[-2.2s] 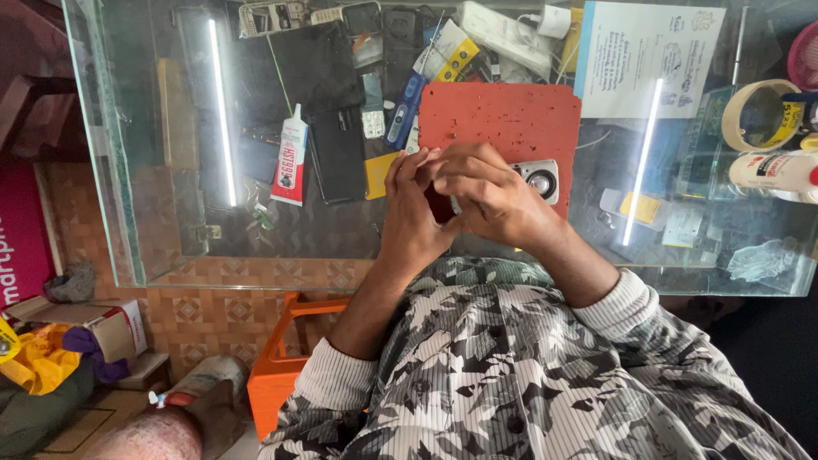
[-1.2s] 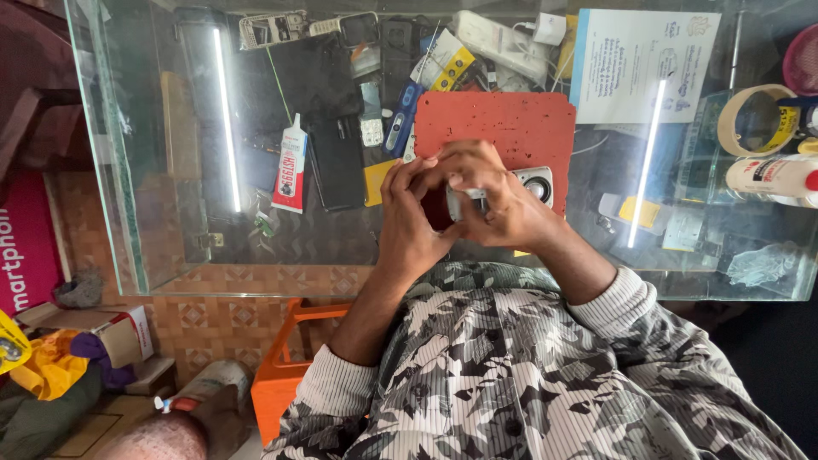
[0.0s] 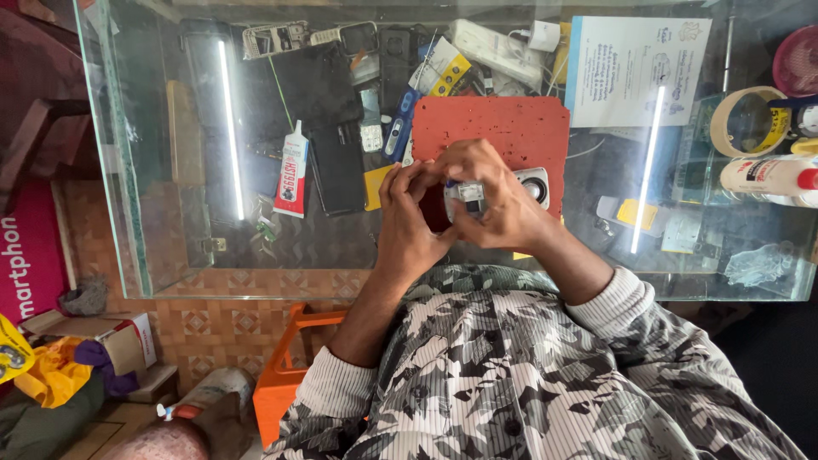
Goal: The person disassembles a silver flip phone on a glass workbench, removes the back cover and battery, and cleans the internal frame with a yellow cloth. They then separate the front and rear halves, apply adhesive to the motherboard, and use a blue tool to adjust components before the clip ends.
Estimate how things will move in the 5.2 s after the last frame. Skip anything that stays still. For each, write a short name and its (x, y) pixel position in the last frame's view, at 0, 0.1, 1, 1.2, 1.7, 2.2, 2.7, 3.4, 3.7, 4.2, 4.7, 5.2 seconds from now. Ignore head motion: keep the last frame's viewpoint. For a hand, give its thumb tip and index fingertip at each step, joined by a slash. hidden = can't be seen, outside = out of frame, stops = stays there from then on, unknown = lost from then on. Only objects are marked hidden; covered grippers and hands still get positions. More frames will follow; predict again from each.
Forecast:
blue precision screwdriver: (451, 180) (456, 171) (524, 161) (533, 170) (496, 177) hidden hidden (485, 172) (484, 171) (481, 177) (488, 165) (493, 175)
right hand: (459, 197)/(459, 173) (446, 181)/(461, 143) (518, 171)/(558, 144) (526, 176)/(565, 169) (494, 188)/(516, 173) (482, 194)/(498, 188) (475, 200)/(488, 187) (476, 187)/(496, 157) (475, 191)/(494, 153) (487, 184)/(485, 172) (474, 174)/(496, 137) (494, 181)/(501, 158)

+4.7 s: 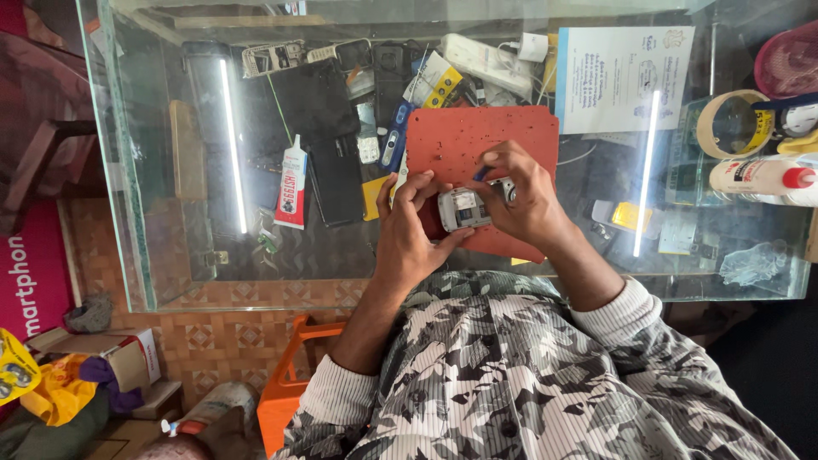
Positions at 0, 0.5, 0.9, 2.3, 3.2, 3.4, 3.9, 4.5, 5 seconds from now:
blue precision screwdriver: (482, 172) (487, 182) (490, 184) (450, 239) hidden hidden hidden hidden hidden
left hand: (472, 232)/(429, 178) (471, 234)/(429, 177) (475, 228)/(430, 174) (456, 216)/(428, 182) (451, 217)/(440, 182) (456, 215)/(436, 176) (446, 220)/(440, 181) (449, 225)/(438, 180) (455, 214)/(439, 178)
right hand: (469, 182)/(488, 145) (488, 188)/(494, 166) (484, 194)/(520, 165) (454, 260)/(430, 256) (448, 243)/(438, 233) (458, 247)/(430, 246) (451, 237)/(441, 216) (448, 237)/(446, 210) (461, 246)/(442, 239)

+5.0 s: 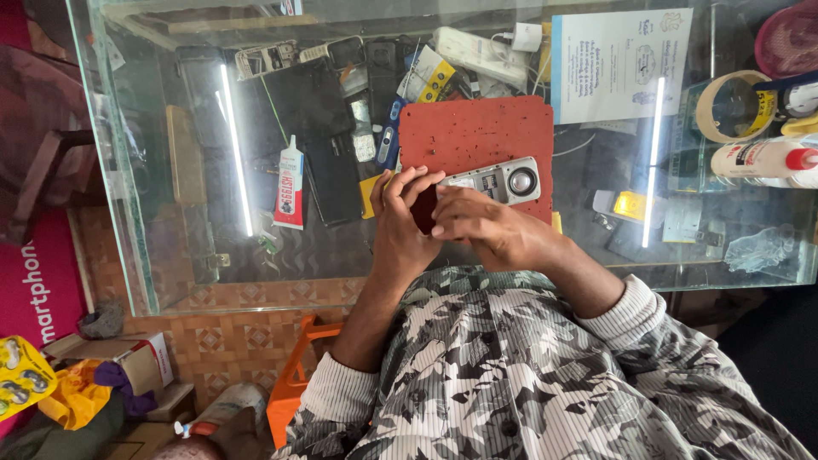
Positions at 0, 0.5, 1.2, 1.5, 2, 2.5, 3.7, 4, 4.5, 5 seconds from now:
blue precision screwdriver: hidden (476, 202) (559, 183) (573, 187) (558, 191) (544, 198) (545, 199) (542, 198) (546, 195) (545, 204)
left hand: (453, 209)/(436, 173) (469, 220)/(419, 171) (459, 216)/(422, 173) stops
right hand: (460, 240)/(438, 234) (477, 208)/(466, 186) (546, 188)/(590, 178) (559, 193)/(608, 182) (548, 195)/(589, 185) (534, 196)/(552, 189) (532, 209)/(567, 199) (531, 209)/(559, 198) (530, 200)/(564, 186) (532, 213)/(565, 198)

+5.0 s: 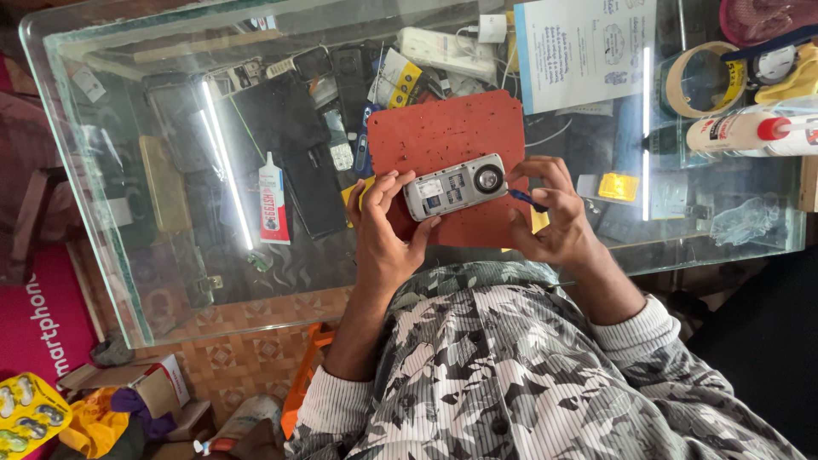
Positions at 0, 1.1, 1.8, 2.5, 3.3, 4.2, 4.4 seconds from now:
silver keypad phone: (455, 187) (458, 196) (460, 198) (460, 199) (451, 164) (460, 161) (444, 151)
blue precision screwdriver: (524, 197) (552, 160) (517, 173) (536, 171) (506, 141) (606, 121) (616, 125)
left hand: (438, 215)/(394, 180) (438, 220)/(402, 183) (437, 222)/(404, 184) (442, 223)/(407, 185) (445, 190)/(401, 143) (460, 189)/(443, 136) (438, 185)/(419, 146)
right hand: (515, 206)/(541, 190) (540, 173)/(585, 151) (509, 182)/(535, 172) (531, 173)/(558, 162) (488, 158)/(502, 123) (604, 130)/(610, 114) (619, 139)/(623, 120)

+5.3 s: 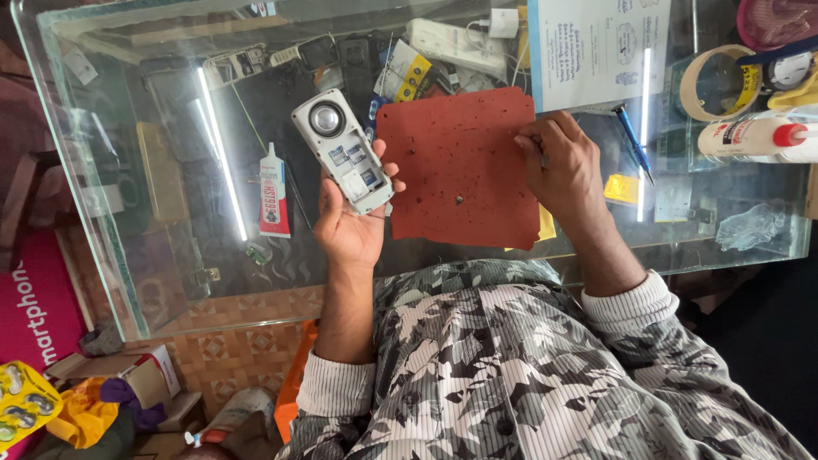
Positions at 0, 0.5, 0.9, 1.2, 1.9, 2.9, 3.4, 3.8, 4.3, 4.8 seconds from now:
silver keypad phone: (343, 151) (334, 153) (336, 152) (340, 153) (341, 158) (342, 164) (348, 162) (372, 163) (424, 176) (392, 168)
blue precision screwdriver: (634, 142) (634, 142) (634, 142) (634, 142) (634, 142) (634, 142) (634, 142) (634, 142) (634, 142) (587, 150)
left hand: (325, 182)/(341, 139) (310, 180)/(337, 141) (311, 179)/(339, 139) (316, 180)/(342, 140) (313, 184)/(343, 147) (313, 186)/(348, 150) (318, 185)/(354, 149) (363, 192)/(367, 142) (417, 201)/(433, 161) (418, 194)/(341, 136)
right hand: (523, 138)/(527, 136) (498, 161)/(508, 160) (455, 183)/(469, 181) (469, 173)/(483, 174) (513, 186)/(475, 189) (450, 139)/(431, 107) (436, 152)/(429, 104) (450, 176)/(448, 117) (451, 234)/(454, 202) (589, 151)/(613, 111)

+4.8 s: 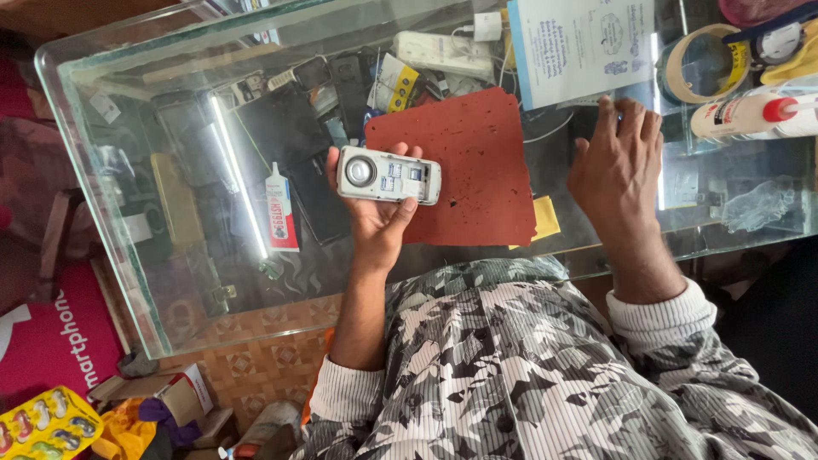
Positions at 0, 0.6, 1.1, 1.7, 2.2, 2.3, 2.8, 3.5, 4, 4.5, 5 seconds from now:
silver keypad phone: (389, 176) (406, 196) (416, 196) (416, 196) (417, 196) (417, 196) (420, 197) (420, 198) (420, 198) (430, 192) (427, 186)
blue precision screwdriver: (577, 142) (525, 156) (493, 177) (470, 197) (473, 189) (477, 183) (494, 154) (463, 161) (475, 150) (636, 90) (646, 103)
left hand: (416, 199)/(337, 150) (421, 218)/(372, 177) (432, 218)/(388, 181) (431, 218)/(389, 181) (431, 217)/(389, 181) (432, 216)/(390, 180) (432, 220)/(396, 185) (433, 222)/(394, 184) (432, 221)/(394, 185) (438, 204)/(400, 176) (405, 183)/(407, 172)
right hand: (584, 143)/(603, 101) (533, 163)/(538, 136) (491, 188)/(521, 161) (474, 209)/(491, 194) (460, 198)/(473, 174) (467, 212)/(467, 198) (488, 168)/(522, 141) (454, 166)/(476, 144) (475, 159)/(498, 136) (627, 134)/(623, 113) (465, 190)/(451, 175)

